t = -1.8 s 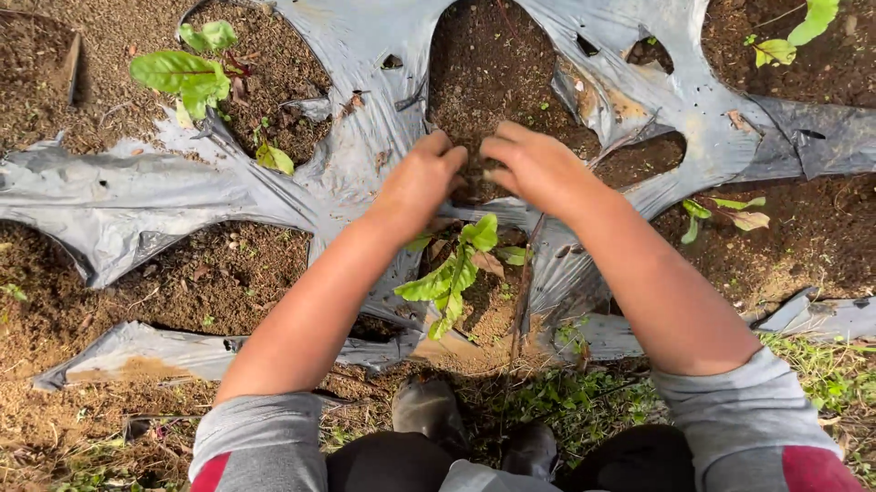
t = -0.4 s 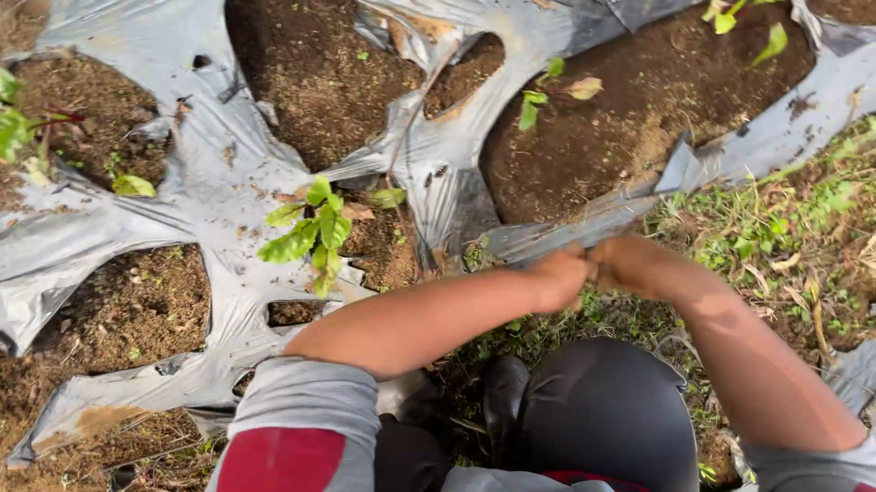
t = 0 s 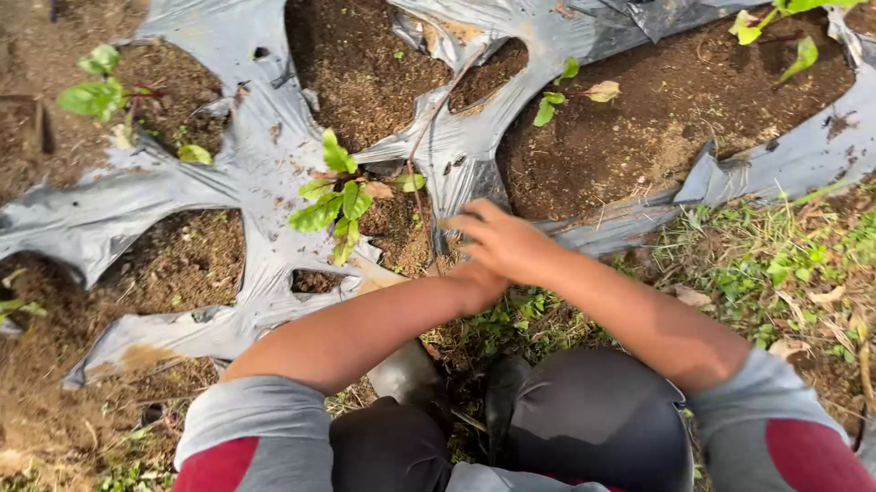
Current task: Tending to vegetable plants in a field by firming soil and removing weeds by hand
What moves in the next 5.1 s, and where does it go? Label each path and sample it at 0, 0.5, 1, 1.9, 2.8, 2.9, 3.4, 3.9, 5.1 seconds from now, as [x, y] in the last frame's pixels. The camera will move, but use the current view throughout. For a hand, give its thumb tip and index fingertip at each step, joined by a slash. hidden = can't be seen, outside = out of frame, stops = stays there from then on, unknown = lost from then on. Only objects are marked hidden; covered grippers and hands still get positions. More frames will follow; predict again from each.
long curved brown twig: [411, 161] [499, 153] hidden hidden hidden hidden hidden hidden hidden
dry brown leaf: [378, 190] [378, 190] [378, 190] [378, 190] [397, 192] [386, 191] hidden hidden hidden
left hand: [502, 298]/[505, 287] [494, 285]/[484, 283] [565, 313]/[559, 312] [413, 253]/[419, 245] [406, 215]/[411, 200] [401, 211]/[405, 195] [384, 302]/[393, 294] [353, 255]/[357, 255] [348, 207]/[357, 186]
right hand: [463, 243]/[440, 221] [467, 246]/[458, 240] [668, 276]/[667, 268] [416, 230]/[413, 215] [433, 224]/[428, 211] [418, 231]/[421, 225] [396, 249]/[396, 243] [395, 262]/[398, 256] [404, 214]/[401, 207]

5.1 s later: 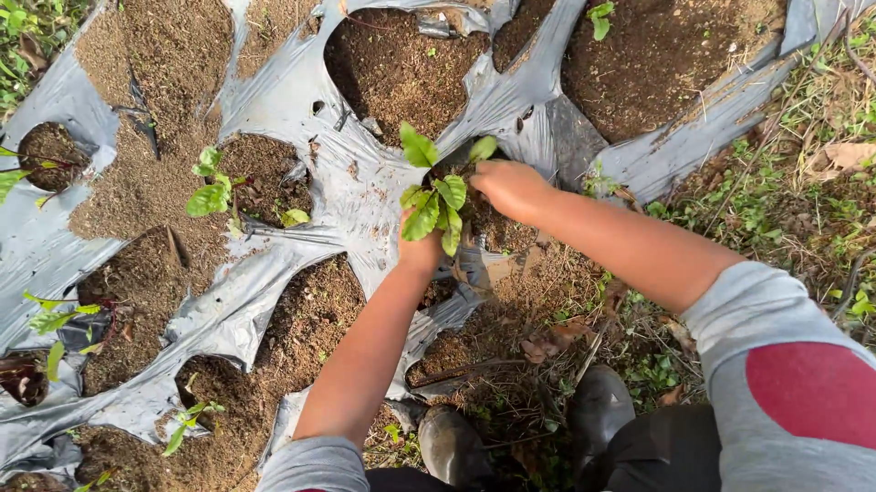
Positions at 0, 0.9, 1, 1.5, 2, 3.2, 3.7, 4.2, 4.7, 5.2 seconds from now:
left hand: [431, 211]/[432, 188] [435, 202]/[432, 194] [433, 201]/[428, 194] [462, 258]/[466, 247] [436, 196]/[427, 179] [433, 195]/[422, 172] [429, 211]/[419, 198] [432, 206]/[436, 192] [439, 223]/[432, 216] [445, 219]/[435, 204]
right hand: [487, 193]/[481, 188] [512, 256]/[506, 250] [526, 262]/[514, 249] [466, 213]/[467, 207] [478, 184]/[470, 174] [458, 163]/[458, 152] [475, 167]/[467, 155] [482, 220]/[470, 186] [471, 218]/[462, 218] [481, 181]/[474, 160]

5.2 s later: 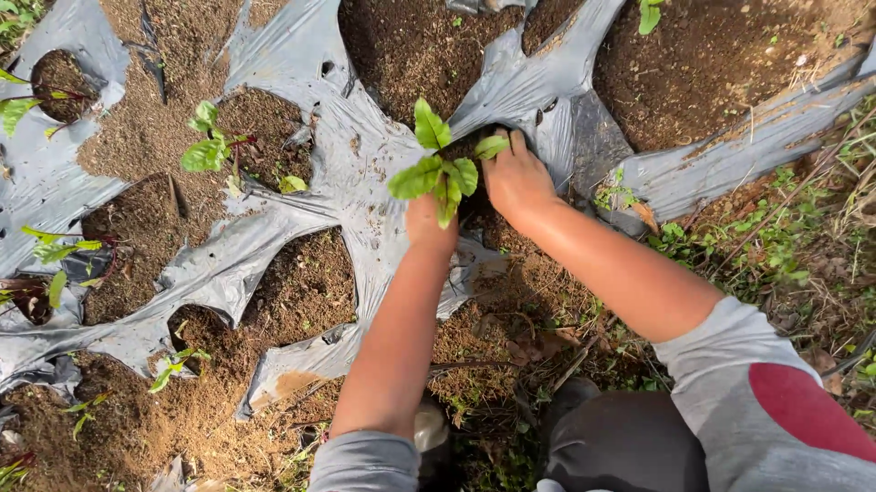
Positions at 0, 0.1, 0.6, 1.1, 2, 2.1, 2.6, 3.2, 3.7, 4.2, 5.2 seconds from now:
left hand: [451, 206]/[444, 188] [459, 216]/[439, 184] [433, 243]/[427, 214] [442, 224]/[437, 199] [285, 281]/[283, 273] [283, 279]/[282, 273] [317, 288]/[306, 272] [319, 333]/[309, 308] [302, 366]/[314, 357] [289, 295]/[301, 293] [263, 227]/[263, 220]
right hand: [493, 173]/[490, 148] [498, 184]/[494, 169] [498, 223]/[487, 203] [473, 219]/[467, 198] [329, 258]/[330, 250] [327, 269]/[323, 266] [315, 286]/[312, 280] [334, 303]/[326, 298] [321, 368]/[325, 366] [324, 273]/[322, 263] [274, 181]/[269, 173]

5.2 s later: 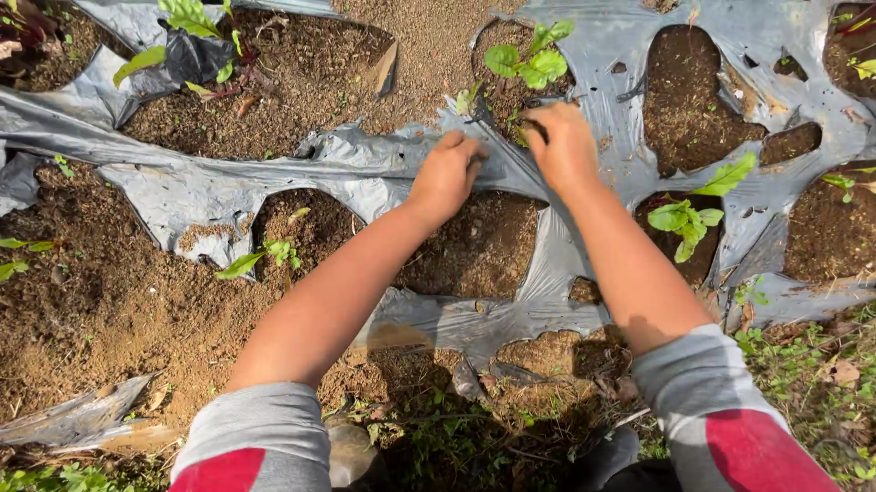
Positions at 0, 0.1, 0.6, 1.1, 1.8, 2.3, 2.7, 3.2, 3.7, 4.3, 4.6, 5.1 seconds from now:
left hand: [474, 162]/[482, 156] [474, 140]/[481, 131] [486, 106]/[488, 109] [494, 100]/[497, 91] [495, 121]/[497, 124] [516, 161]/[514, 157] [479, 72]/[487, 55] [502, 57]/[503, 42] [481, 97]/[487, 100] [496, 107]/[508, 107] [478, 97]/[484, 88] [475, 82]/[491, 73]
right hand: [523, 128]/[524, 118] [508, 133]/[509, 119] [518, 125]/[516, 113] [535, 79]/[545, 82] [540, 137]/[538, 121] [551, 161]/[540, 154] [531, 100]/[522, 84] [524, 73]/[503, 28] [536, 112]/[549, 95] [511, 131]/[524, 115] [531, 129]/[539, 106] [569, 119]/[574, 99]

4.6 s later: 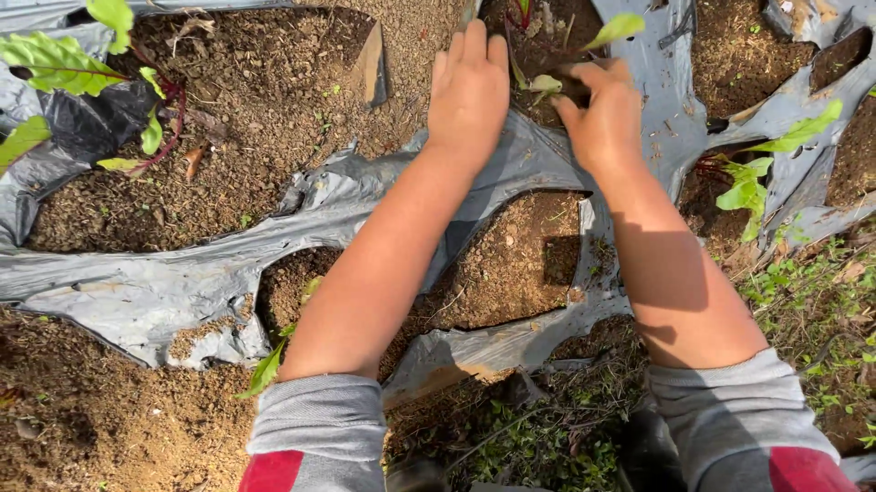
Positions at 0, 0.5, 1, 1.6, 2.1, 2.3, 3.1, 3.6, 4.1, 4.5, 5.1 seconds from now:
left hand: [486, 70]/[493, 58] [474, 47]/[491, 28] [489, 36]/[493, 2] [505, 101]/[507, 93] [568, 137]/[576, 110] [561, 126]/[561, 115] [673, 316]/[675, 313] [680, 380]/[679, 360] [501, 252]/[504, 247] [494, 256]/[491, 255] [602, 322]/[600, 320]
right hand: [555, 99]/[563, 67] [587, 67]/[588, 38] [556, 39]/[542, 25] [554, 117]/[546, 100] [576, 84]/[594, 49] [596, 50]/[581, 32] [697, 265]/[691, 253] [735, 342]/[728, 322] [544, 257]/[539, 251] [533, 263]/[527, 243] [611, 330]/[610, 327]

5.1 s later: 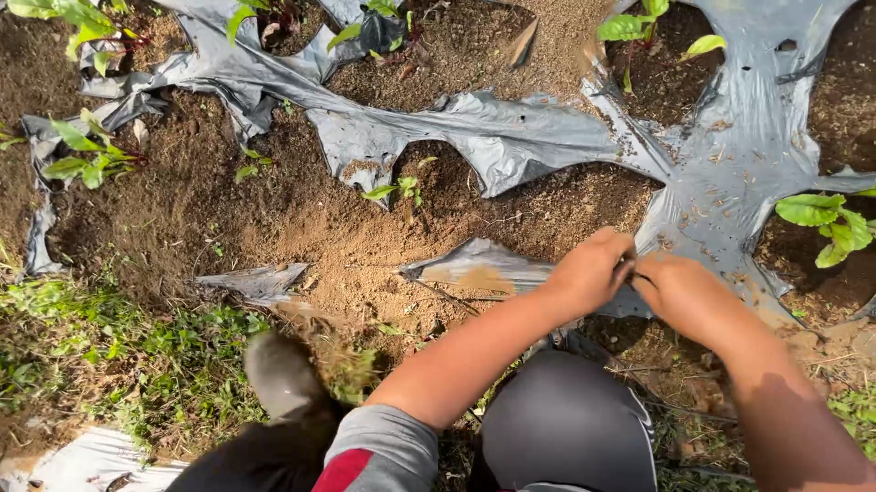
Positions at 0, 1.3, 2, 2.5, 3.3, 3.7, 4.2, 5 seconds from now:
left hand: [627, 264]/[625, 262] [383, 200]/[391, 175] [390, 188]/[398, 166] [378, 184]/[391, 176] [399, 105]/[403, 88] [385, 99]/[393, 91] [389, 57]/[392, 28] [393, 55]/[412, 53]
right hand: [636, 282]/[638, 286] [433, 239]/[448, 209] [450, 181]/[431, 148] [451, 212]/[451, 209] [455, 31]/outside [397, 146]/[397, 144] [443, 69]/[455, 38] [404, 89]/[417, 63]

